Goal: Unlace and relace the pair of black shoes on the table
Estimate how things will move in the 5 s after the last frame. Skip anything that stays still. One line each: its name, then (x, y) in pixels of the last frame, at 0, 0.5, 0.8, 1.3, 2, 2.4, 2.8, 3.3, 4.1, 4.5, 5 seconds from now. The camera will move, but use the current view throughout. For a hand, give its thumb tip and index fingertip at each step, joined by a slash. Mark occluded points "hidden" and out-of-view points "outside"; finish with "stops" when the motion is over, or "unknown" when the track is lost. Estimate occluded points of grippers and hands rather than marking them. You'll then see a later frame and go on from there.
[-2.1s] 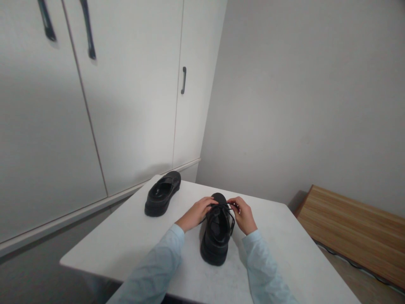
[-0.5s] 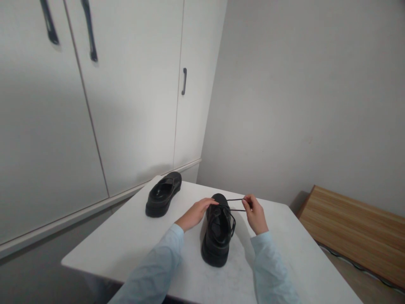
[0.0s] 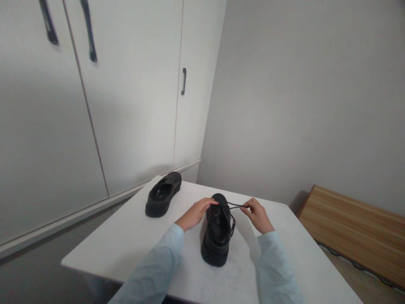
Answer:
black shoelace: (236, 206) (239, 199) (234, 220) (226, 211) (224, 210) (222, 208) (217, 206) (210, 200) (219, 205) (221, 211) (243, 208)
left hand: (211, 205)/(219, 204) (212, 205)/(219, 204) (212, 205)/(217, 201) (213, 204)/(212, 204) (214, 202)/(214, 203) (215, 202)/(213, 198) (211, 202)/(211, 199) (205, 195)/(204, 198) (212, 200)/(212, 201) (217, 211)/(216, 206) (212, 202)/(213, 199)
right hand: (239, 206)/(242, 210) (249, 197)/(249, 200) (235, 205)/(239, 198) (225, 221)/(225, 203) (225, 221)/(225, 204) (225, 220)/(225, 204) (225, 220)/(225, 204) (225, 220)/(225, 204) (220, 212)/(219, 198) (216, 210)/(213, 209) (249, 196)/(248, 195)

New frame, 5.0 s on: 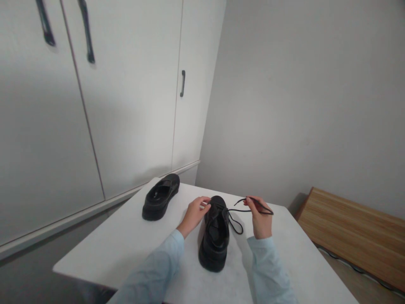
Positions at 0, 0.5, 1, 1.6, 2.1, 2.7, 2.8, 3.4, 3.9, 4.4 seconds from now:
black shoelace: (242, 211) (233, 220) (233, 220) (229, 216) (219, 209) (215, 209) (212, 208) (202, 197) (193, 195) (199, 200)
left hand: (210, 205)/(211, 202) (209, 206)/(212, 204) (209, 204)/(210, 204) (209, 203)/(209, 205) (207, 198)/(206, 200) (207, 206)/(207, 207) (205, 207)/(205, 208) (192, 192)/(193, 192) (188, 185)/(188, 188) (195, 193)/(198, 192)
right hand: (248, 199)/(247, 198) (231, 227)/(230, 213) (226, 225)/(226, 203) (223, 226)/(223, 204) stops

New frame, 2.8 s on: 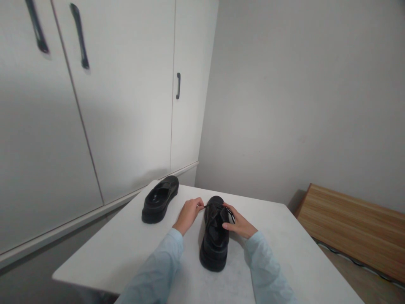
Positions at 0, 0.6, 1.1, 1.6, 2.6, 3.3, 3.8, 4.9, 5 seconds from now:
black shoelace: (211, 208) (201, 197) (191, 196) (197, 201) (204, 201) (198, 195) (185, 194) (193, 188) (193, 188)
left hand: (204, 207)/(205, 209) (191, 193)/(192, 193) (186, 186)/(187, 189) (193, 194)/(196, 193) (201, 198)/(201, 205) (191, 190)/(193, 196) (178, 184)/(183, 187) (196, 191)/(197, 190) (194, 192)/(196, 190)

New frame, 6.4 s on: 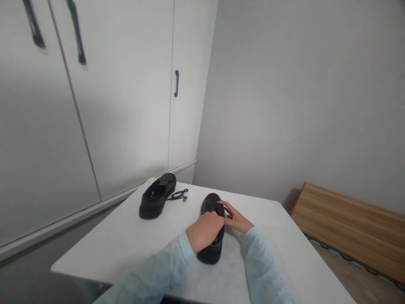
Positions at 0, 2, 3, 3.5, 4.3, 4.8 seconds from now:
left hand: (219, 225)/(219, 230) (215, 228)/(215, 231) (211, 224)/(218, 221) (217, 219)/(215, 221) (218, 220)/(219, 220) (209, 228)/(210, 233)

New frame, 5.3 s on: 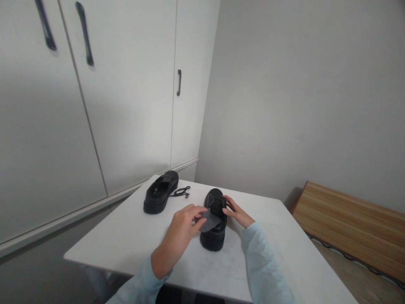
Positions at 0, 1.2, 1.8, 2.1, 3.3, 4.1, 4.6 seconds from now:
gray insole: (208, 221) (198, 222) (194, 209) (213, 198) (181, 196) stops
left hand: (204, 218)/(207, 214) (206, 211)/(203, 214) (195, 198)/(196, 201) (211, 196)/(213, 190) (175, 200)/(181, 192) (185, 201)/(184, 199) (197, 199)/(197, 195)

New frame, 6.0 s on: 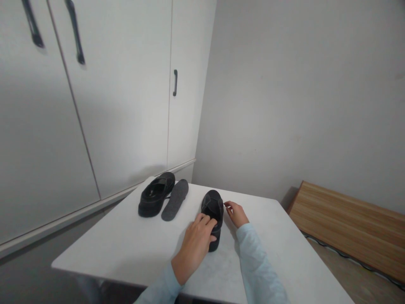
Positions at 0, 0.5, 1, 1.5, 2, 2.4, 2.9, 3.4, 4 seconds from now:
black leather shoe: (211, 219) (200, 204) (181, 195) (179, 196) (177, 196) stops
left hand: (212, 236)/(217, 228) (198, 219)/(204, 210) (179, 205)/(182, 199) (175, 207)/(180, 197) (172, 207)/(178, 196) (200, 210)/(203, 204) (209, 225)/(216, 221) (198, 207)/(203, 206) (182, 201)/(179, 197)
right hand: (228, 209)/(222, 206) (228, 211)/(222, 207) (229, 212)/(222, 208) (229, 212)/(222, 209) (228, 212)/(222, 209) (227, 212)/(221, 209) (218, 218)/(213, 216) (220, 216)/(215, 217) (221, 215)/(216, 217)

